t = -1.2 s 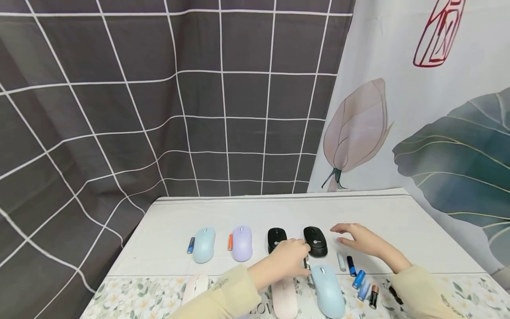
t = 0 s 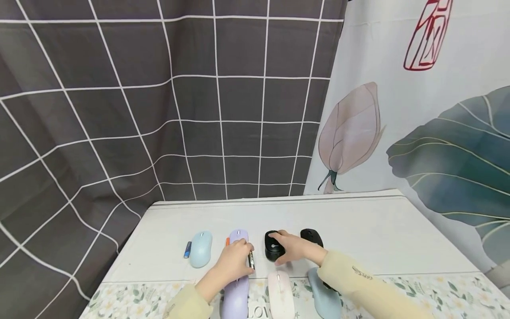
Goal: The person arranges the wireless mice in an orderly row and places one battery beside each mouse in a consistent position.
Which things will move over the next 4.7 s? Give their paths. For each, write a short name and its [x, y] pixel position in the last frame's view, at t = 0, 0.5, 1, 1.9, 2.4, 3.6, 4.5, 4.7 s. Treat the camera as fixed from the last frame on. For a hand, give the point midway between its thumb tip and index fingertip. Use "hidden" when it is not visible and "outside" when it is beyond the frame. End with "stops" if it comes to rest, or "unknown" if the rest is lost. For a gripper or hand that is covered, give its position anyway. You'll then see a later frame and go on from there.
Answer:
black and green battery: [251, 260] [248, 256] [252, 248] hidden hidden hidden hidden [261, 241]
left hand: [256, 263] [252, 260] [256, 252] [264, 244] [264, 246] [264, 246] [296, 238] [306, 236]
right hand: [276, 251] [271, 250] [278, 245] [277, 240] [277, 243] [274, 239] [321, 217] [333, 214]

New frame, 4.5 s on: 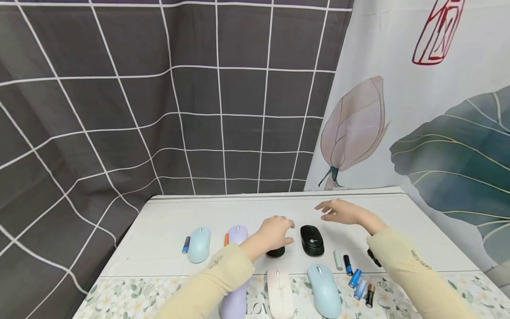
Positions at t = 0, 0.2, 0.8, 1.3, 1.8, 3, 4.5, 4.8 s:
pale mint battery: [338, 260] [338, 260] [338, 260] [339, 258] hidden [321, 257] [294, 235] [297, 237]
left hand: [297, 235] [308, 233] [336, 245] [343, 263] [346, 265] [326, 263] [298, 239] [300, 241]
right hand: [322, 215] [335, 211] [371, 208] [394, 220] [390, 220] [340, 227] [310, 242] [310, 243]

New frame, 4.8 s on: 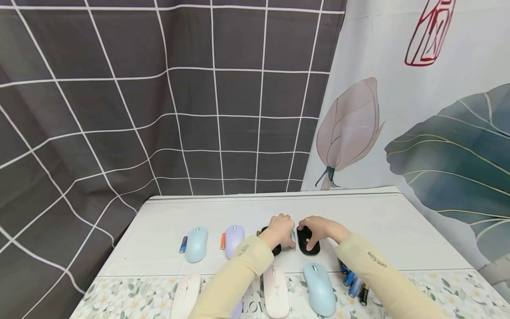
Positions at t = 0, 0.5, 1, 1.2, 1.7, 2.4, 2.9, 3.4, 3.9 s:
left hand: [296, 240] [300, 240] [299, 242] [299, 242] [298, 242] [327, 237] [353, 257] [358, 267] [353, 273]
right hand: [306, 242] [307, 242] [307, 241] [306, 241] [309, 239] [344, 228] [368, 225] [388, 225] [383, 224]

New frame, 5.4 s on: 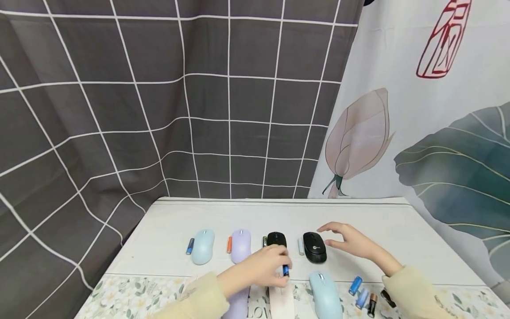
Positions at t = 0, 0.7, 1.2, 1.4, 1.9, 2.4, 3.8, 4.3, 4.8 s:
black and blue battery: [285, 269] [210, 279] [192, 288] [188, 289] [184, 289] [175, 289] [179, 294] stops
left hand: [293, 276] [217, 286] [200, 295] [195, 296] [191, 295] [183, 293] [186, 302] [188, 303] [194, 301]
right hand: [326, 238] [293, 258] [252, 284] [228, 292] [204, 304] [207, 303] unknown

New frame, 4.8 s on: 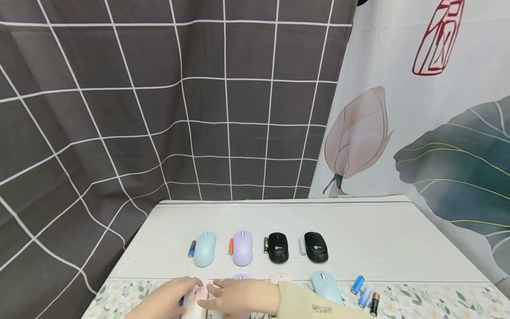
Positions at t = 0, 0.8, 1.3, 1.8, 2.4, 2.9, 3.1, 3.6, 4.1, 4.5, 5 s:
bright blue battery: [357, 284] [357, 284] [357, 284] [357, 284] [357, 284] [358, 277] [358, 274] [358, 267] [346, 261] [335, 265] [315, 267]
left hand: [196, 303] [244, 279] [288, 285] [342, 283] [371, 278] [372, 286] [366, 285] [366, 276] [353, 268] [343, 269] [324, 274]
right hand: [213, 318] [283, 263] [333, 242] [359, 231] [371, 231] [369, 233] [367, 232] [366, 228] [361, 225] [355, 229] [348, 231]

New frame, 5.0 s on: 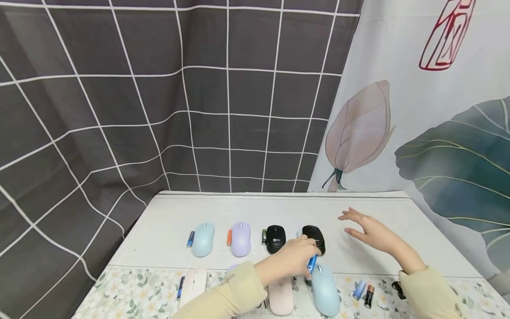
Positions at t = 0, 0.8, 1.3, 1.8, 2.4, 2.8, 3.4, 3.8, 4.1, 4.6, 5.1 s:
bright blue battery: [312, 261] [264, 246] [242, 250] [228, 262] [220, 278] [222, 284] stops
left hand: [321, 268] [272, 251] [249, 254] [235, 268] [226, 284] [227, 290] [227, 292] [226, 292] [227, 293] [226, 291] [232, 286]
right hand: [346, 226] [322, 231] [296, 238] [263, 276] [245, 293] [244, 292] [244, 292] [244, 293] [244, 292] [248, 288] [266, 267]

